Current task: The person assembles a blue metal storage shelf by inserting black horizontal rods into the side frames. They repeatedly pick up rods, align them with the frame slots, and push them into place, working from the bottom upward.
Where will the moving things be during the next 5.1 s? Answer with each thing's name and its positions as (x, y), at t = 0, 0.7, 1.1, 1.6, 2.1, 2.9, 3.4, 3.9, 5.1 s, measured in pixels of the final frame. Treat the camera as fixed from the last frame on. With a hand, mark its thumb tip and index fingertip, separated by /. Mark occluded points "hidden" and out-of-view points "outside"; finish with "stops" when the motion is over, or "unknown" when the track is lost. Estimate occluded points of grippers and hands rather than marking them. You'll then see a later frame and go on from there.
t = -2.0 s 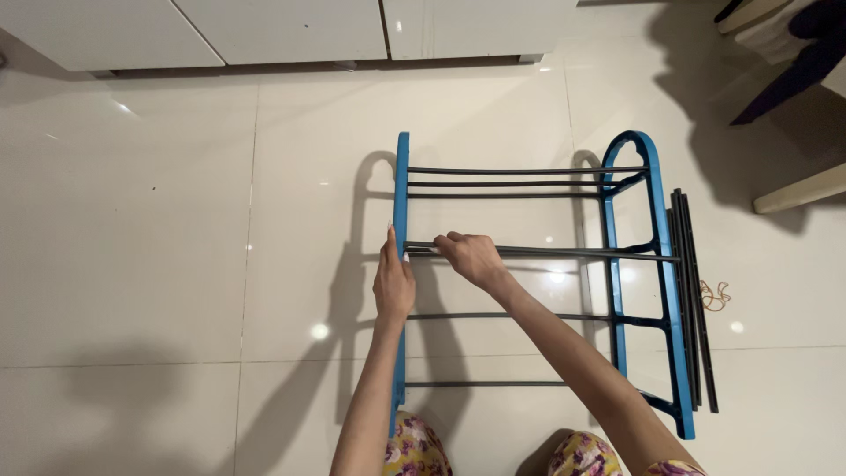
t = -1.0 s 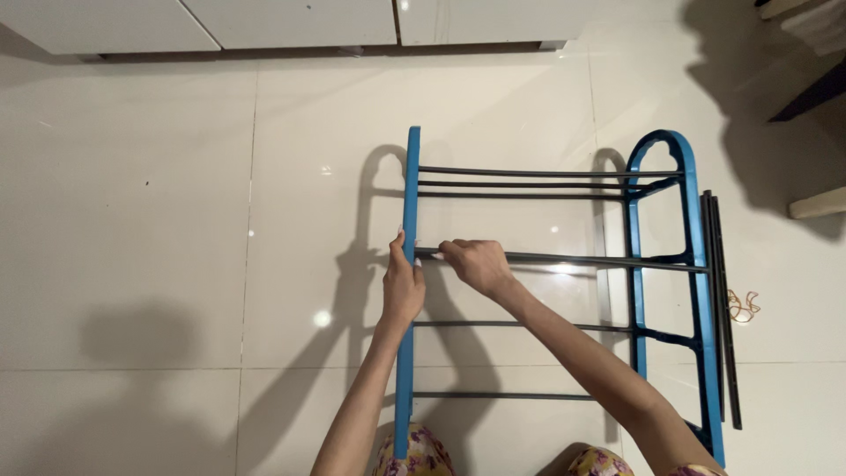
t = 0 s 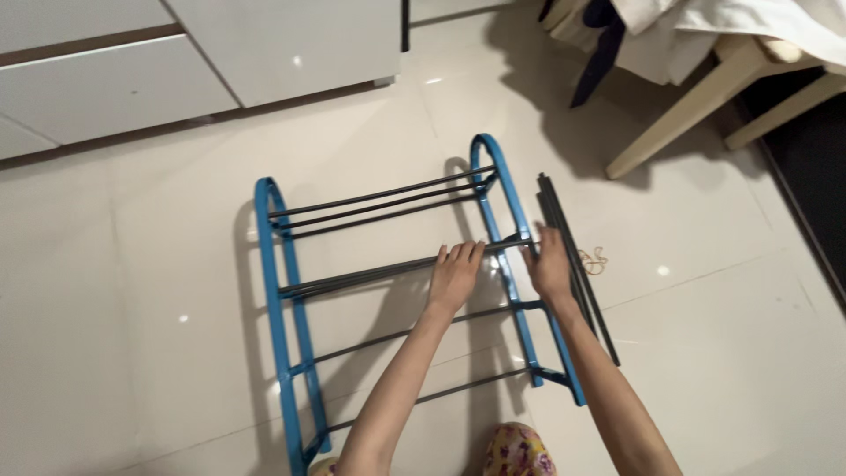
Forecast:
black rod: (407, 264) (399, 265) (400, 262) (397, 254) (398, 259) (394, 249) (394, 251) stops
left hand: (468, 265)/(479, 243) (496, 238)/(505, 234) (496, 239)/(508, 235) (491, 229)/(502, 225) (501, 226)/(504, 219) (497, 226)/(507, 223) (497, 226)/(506, 218) (508, 232)/(507, 230) (499, 230)/(504, 229)
right hand: (522, 247)/(538, 220) (519, 246)/(526, 221) (520, 243)/(526, 218) (523, 243)/(526, 213) (517, 232)/(524, 209) (513, 234)/(520, 206) (511, 236)/(519, 210) (519, 240)/(526, 214) (519, 237)/(523, 208)

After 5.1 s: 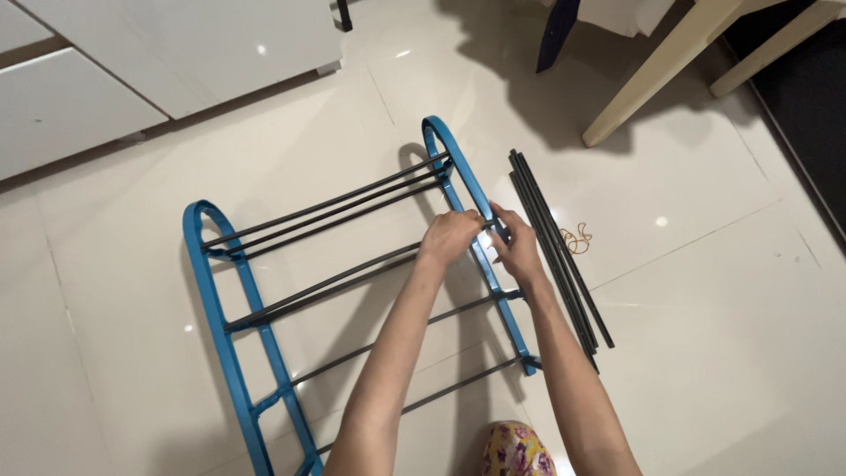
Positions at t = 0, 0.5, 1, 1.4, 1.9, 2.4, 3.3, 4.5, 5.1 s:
left hand: (468, 226)/(474, 224) (472, 228)/(481, 216) (467, 222)/(474, 216) (466, 231)/(476, 224) (461, 229)/(467, 228) (464, 231)/(469, 230) (364, 271)/(363, 256) (268, 320)/(258, 312) (255, 316)/(261, 309)
right hand: (488, 234)/(489, 202) (491, 232)/(491, 202) (488, 233)/(489, 204) (488, 232)/(489, 204) (488, 231)/(489, 202) (488, 231)/(490, 202) (472, 237)/(488, 207) (494, 243)/(507, 217) (521, 208)/(512, 203)

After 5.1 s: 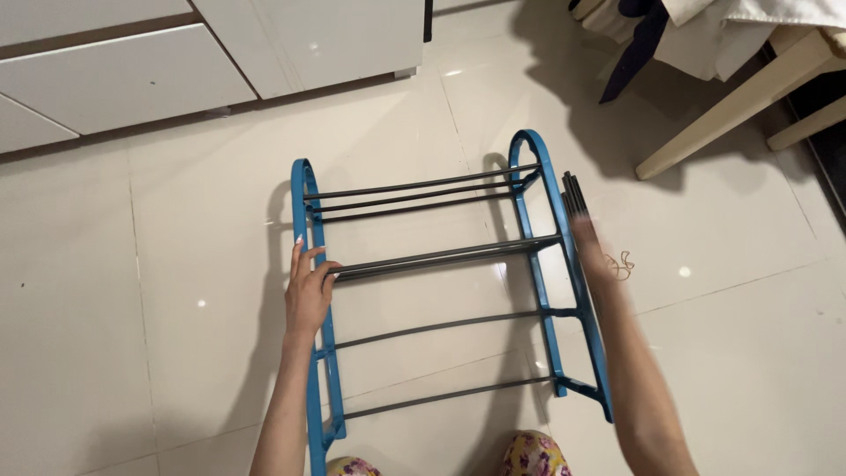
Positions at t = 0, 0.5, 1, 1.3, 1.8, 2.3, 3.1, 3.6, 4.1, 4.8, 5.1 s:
blue shelf rack with black rods: (439, 280) (438, 285) (434, 280) (435, 283) (436, 276) (427, 274) (437, 255) stops
black rod: hidden hidden hidden hidden hidden hidden hidden (606, 289) (611, 275) (623, 281) (586, 268)
bunch of black rods: (582, 218) (582, 218) (582, 218) (582, 218) (582, 218) (582, 218) (582, 218) (582, 218) (593, 279) (618, 307) (614, 303)
left hand: (329, 278)/(335, 273) (309, 277)/(306, 244) (325, 333)/(291, 305) (315, 355)/(293, 317) (322, 389)/(296, 354) (321, 380)/(295, 345) (503, 349)/(498, 310) (609, 355)/(622, 337) (598, 367)/(601, 343) (647, 362)/(641, 324) (599, 292)/(566, 258)
right hand: (584, 219)/(572, 215) (545, 227)/(568, 223) (565, 297)/(587, 273) (577, 312)/(584, 279) (575, 350)/(599, 319) (579, 337)/(597, 307) (582, 332)/(585, 310) (633, 374)/(638, 357) (617, 371)/(630, 358) (650, 373)/(659, 371) (663, 368)/(672, 365)

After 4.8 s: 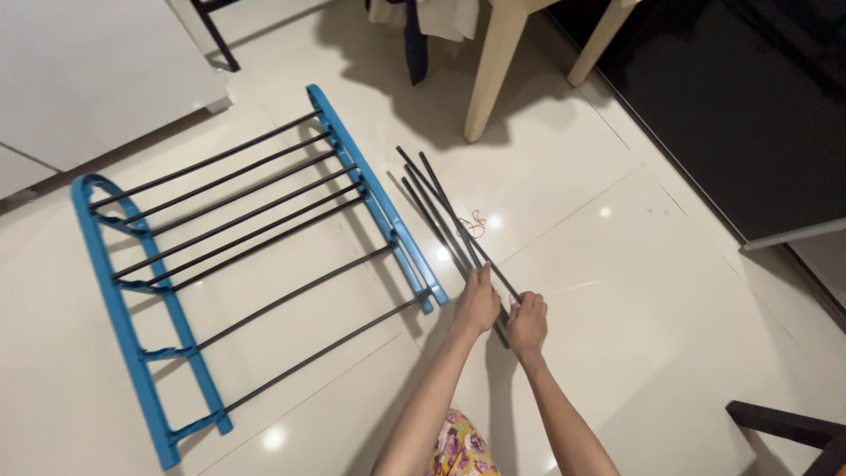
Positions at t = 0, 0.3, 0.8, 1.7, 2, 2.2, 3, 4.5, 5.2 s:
blue shelf rack with black rods: (251, 258) (251, 258) (251, 258) (272, 264) (283, 270) (290, 272) (301, 274) (294, 269) (297, 286)
black rod: (463, 227) (413, 224) (327, 288) (318, 289) (322, 302) (324, 305) (343, 304) (329, 317) (331, 309)
bunch of black rods: (457, 251) (432, 259) stops
left hand: (495, 291)/(482, 259) (411, 239)/(376, 218) (132, 312)/(139, 290) (162, 370)/(121, 349) (172, 374)/(132, 355) (175, 375)/(137, 358) (178, 401)/(138, 360) (175, 393)/(134, 358) (184, 386)/(135, 359)
right hand: (514, 302)/(521, 298) (508, 291)/(513, 286) (437, 270)/(449, 269) (404, 269)/(417, 265) (394, 276)/(404, 268) (383, 284)/(393, 276) (350, 300)/(343, 298) (319, 323)/(323, 317) (303, 324)/(297, 320)

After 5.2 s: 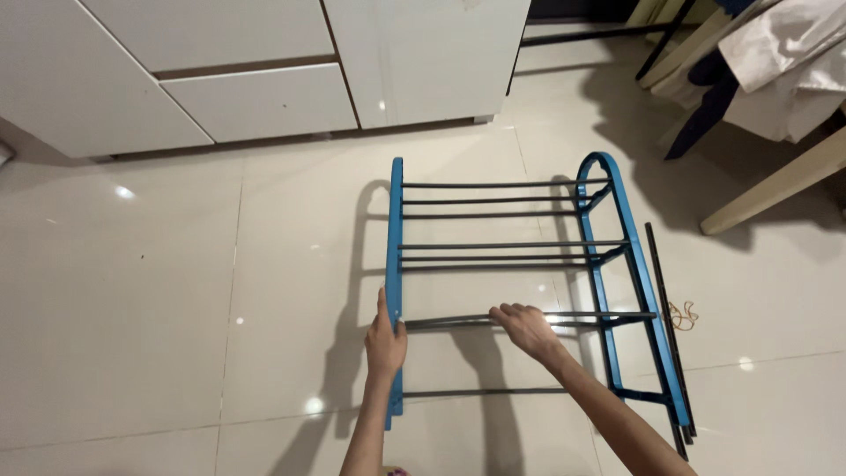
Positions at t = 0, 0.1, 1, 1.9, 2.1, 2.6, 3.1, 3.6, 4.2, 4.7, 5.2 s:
blue shelf rack with black rods: (509, 284) (510, 285) (511, 281) (514, 274) (512, 274) (516, 277) (517, 282) (495, 286) (502, 277) stops
black rod: (529, 317) (528, 317) (539, 327) (538, 323) (534, 323) (519, 319) (515, 319) (501, 317) (492, 317) stops
left hand: (398, 323)/(379, 286) (397, 320)/(379, 283) (398, 325)/(381, 285) (397, 335)/(381, 281) (396, 337)/(381, 281) (398, 338)/(382, 283) (402, 326)/(396, 283) (462, 331)/(467, 307) (575, 323)/(585, 312) (617, 325)/(617, 312) (613, 323)/(609, 316)
right hand: (501, 319)/(496, 313) (497, 317)/(488, 313) (459, 330)/(449, 323) (456, 325)/(448, 319) (453, 330)/(444, 324) (443, 322)/(436, 320) (455, 329)/(442, 317) (559, 327)/(550, 309) (647, 317)/(664, 292) stops

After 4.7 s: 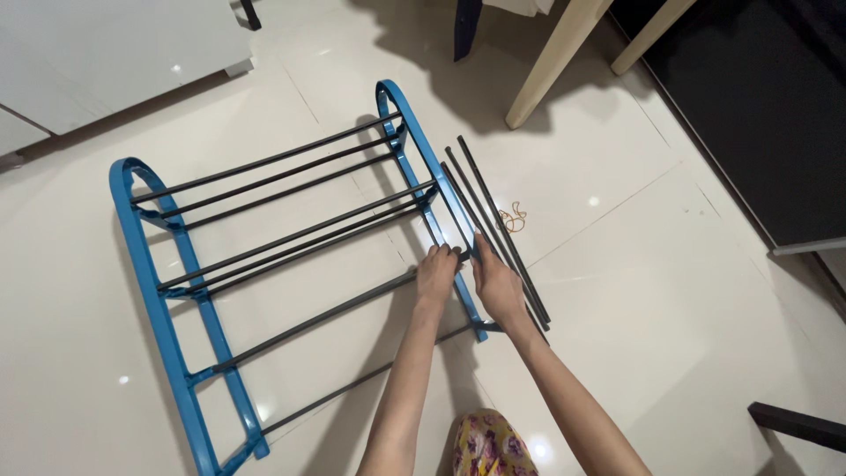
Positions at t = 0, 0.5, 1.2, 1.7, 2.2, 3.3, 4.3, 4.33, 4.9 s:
left hand: (460, 266)/(457, 254) (457, 265)/(453, 259) (451, 263)/(448, 259) (449, 265)/(443, 264) (444, 263)/(444, 263) (443, 265)/(444, 265) (444, 271)/(437, 270) stops
right hand: (475, 260)/(480, 232) (474, 259)/(480, 232) (471, 256)/(477, 225) (475, 248)/(483, 232) (468, 245)/(473, 257) (467, 248)/(472, 253) (520, 218)/(515, 228) (519, 216)/(513, 229) (496, 205)/(492, 229)

